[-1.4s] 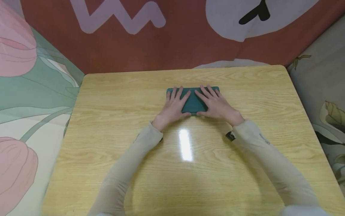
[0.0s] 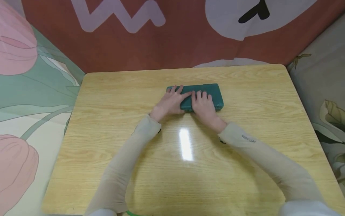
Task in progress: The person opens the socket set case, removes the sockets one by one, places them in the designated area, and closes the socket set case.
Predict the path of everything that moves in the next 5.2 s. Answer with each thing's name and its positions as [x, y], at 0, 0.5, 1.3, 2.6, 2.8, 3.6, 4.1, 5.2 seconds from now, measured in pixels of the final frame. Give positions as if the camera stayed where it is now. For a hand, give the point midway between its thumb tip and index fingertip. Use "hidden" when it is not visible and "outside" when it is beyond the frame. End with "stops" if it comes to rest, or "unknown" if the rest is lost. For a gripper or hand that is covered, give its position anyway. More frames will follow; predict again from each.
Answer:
green plastic socket set case: [195, 98] [195, 98] [195, 101] [197, 104] [197, 108] stops
left hand: [191, 102] [191, 104] [191, 106] [186, 112] [188, 111] [191, 114] stops
right hand: [193, 99] [194, 96] [195, 106] [199, 80] [198, 78] [191, 79] [192, 80] [208, 88]

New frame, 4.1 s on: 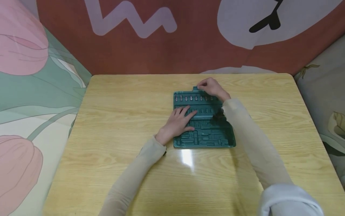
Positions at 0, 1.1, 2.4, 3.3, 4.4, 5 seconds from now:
small silver socket: [211, 98] [211, 98] [215, 99] [217, 93] [231, 95] [231, 96]
right hand: [199, 86] [215, 95] [214, 94] [218, 88] [232, 91] [232, 92]

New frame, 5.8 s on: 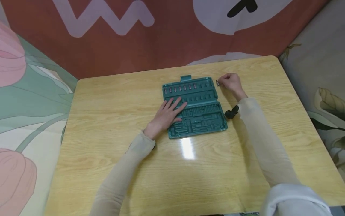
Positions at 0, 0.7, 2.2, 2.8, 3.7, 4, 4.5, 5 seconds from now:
small silver socket: [195, 86] [195, 86] [195, 86] [195, 84] [210, 80] [221, 81] stops
right hand: [222, 79] [203, 78] [196, 82] [196, 80] [211, 75] [222, 77] stops

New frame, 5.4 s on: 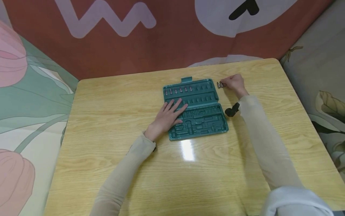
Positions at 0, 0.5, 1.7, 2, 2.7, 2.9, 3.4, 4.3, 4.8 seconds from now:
right hand: [223, 81] [224, 83] [192, 82] [192, 83] [193, 87] [192, 87] [192, 86] [193, 81] [193, 80]

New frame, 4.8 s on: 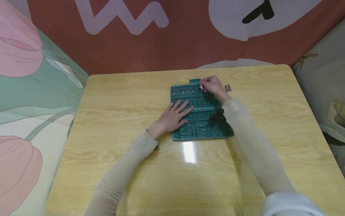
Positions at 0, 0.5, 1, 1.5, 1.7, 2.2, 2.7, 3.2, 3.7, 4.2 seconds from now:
small silver socket: [201, 87] [213, 86] [230, 85] [234, 88] stops
right hand: [201, 82] [215, 79] [231, 79] [235, 83] [235, 83] [234, 84] [235, 84] [235, 84] [210, 82] [196, 88]

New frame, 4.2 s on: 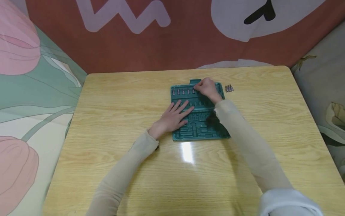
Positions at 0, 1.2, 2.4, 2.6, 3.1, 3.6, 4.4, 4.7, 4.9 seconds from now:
small silver socket: [194, 91] [194, 89] [220, 84] [231, 86] [236, 88] stops
right hand: [196, 88] [196, 85] [222, 79] [232, 80] [237, 83] [236, 84] [239, 83] stops

